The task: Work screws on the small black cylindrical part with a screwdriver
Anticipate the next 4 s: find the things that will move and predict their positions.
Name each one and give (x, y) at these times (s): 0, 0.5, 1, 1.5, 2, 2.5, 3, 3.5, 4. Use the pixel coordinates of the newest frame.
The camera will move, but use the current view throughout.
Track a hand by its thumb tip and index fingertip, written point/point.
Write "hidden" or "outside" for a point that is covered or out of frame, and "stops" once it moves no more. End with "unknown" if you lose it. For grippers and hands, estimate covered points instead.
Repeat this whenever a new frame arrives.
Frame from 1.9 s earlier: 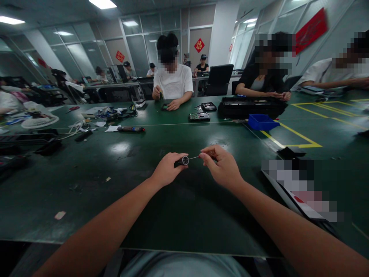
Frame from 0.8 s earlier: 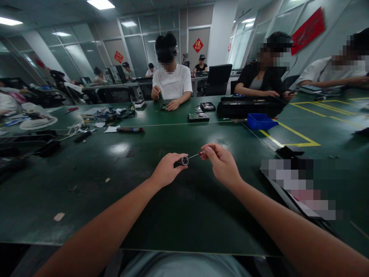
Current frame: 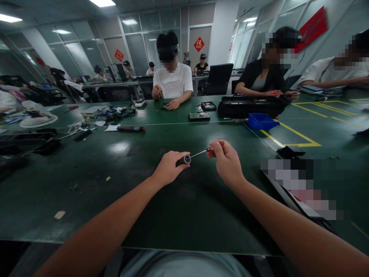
small precision screwdriver: (206, 150) (204, 152) (201, 155) (201, 156) (202, 152) (207, 152) (202, 154) (205, 153) (209, 149)
black cylindrical part with silver rim: (184, 160) (184, 160) (183, 161) (182, 161) (182, 160) (185, 160) (184, 160) (183, 160) (178, 152)
left hand: (189, 165)/(190, 153) (188, 165)/(189, 153) (187, 165)/(189, 153) (187, 165)/(188, 153) (186, 164)/(188, 152) (188, 164)/(191, 154) (188, 164)/(190, 153) (187, 165)/(189, 154) (183, 155)/(183, 146)
right hand: (214, 142)/(209, 146) (209, 145)/(206, 147) (201, 152)/(205, 156) (205, 149)/(200, 151) (208, 145)/(203, 149) (213, 141)/(210, 147) (206, 146)/(203, 150) (210, 145)/(207, 149) (217, 142)/(212, 145)

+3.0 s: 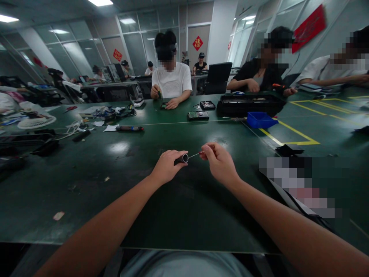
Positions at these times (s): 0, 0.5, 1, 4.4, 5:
small precision screwdriver: (201, 153) (203, 152) (207, 149) stops
black cylindrical part with silver rim: (182, 159) (182, 159) (177, 152) hidden hidden
left hand: (186, 164)/(188, 153) (186, 164)/(188, 153) (182, 154)/(182, 146) unknown
right hand: (204, 146)/(201, 150) (209, 144)/(205, 149) (215, 142)/(210, 145) (212, 144)/(207, 146) (212, 144)/(208, 146)

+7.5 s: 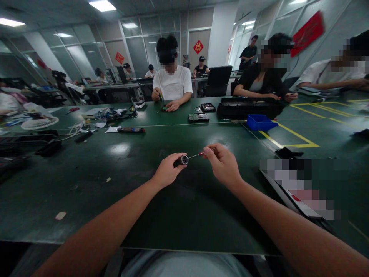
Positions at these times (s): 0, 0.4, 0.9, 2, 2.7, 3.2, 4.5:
right hand: (206, 148)/(204, 152) (201, 152)/(209, 162) (198, 156)/(204, 161) (204, 153)/(200, 151) (204, 150)/(200, 151) (205, 149)/(202, 150) (204, 148)/(204, 154)

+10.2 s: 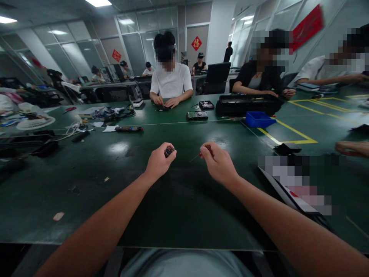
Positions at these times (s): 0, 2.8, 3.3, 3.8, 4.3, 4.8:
black cylindrical part with silver rim: hidden hidden hidden (81, 149) (155, 143) (187, 162)

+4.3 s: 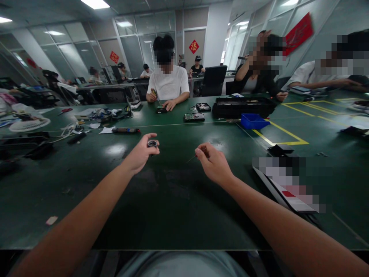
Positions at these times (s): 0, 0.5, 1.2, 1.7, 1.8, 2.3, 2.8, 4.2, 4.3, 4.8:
black cylindrical part with silver rim: (152, 145) (184, 164) (178, 160) stops
left hand: (159, 151)/(157, 136) (186, 170)/(191, 161) (182, 165)/(184, 153) stops
right hand: (197, 150)/(196, 153) (196, 150)/(198, 156) (202, 147)/(200, 148) (195, 151)/(203, 159) (194, 152)/(201, 158) (197, 151)/(195, 154) (201, 150)/(195, 147) (201, 144)/(203, 151) (202, 143)/(203, 150) (198, 146)/(206, 157)

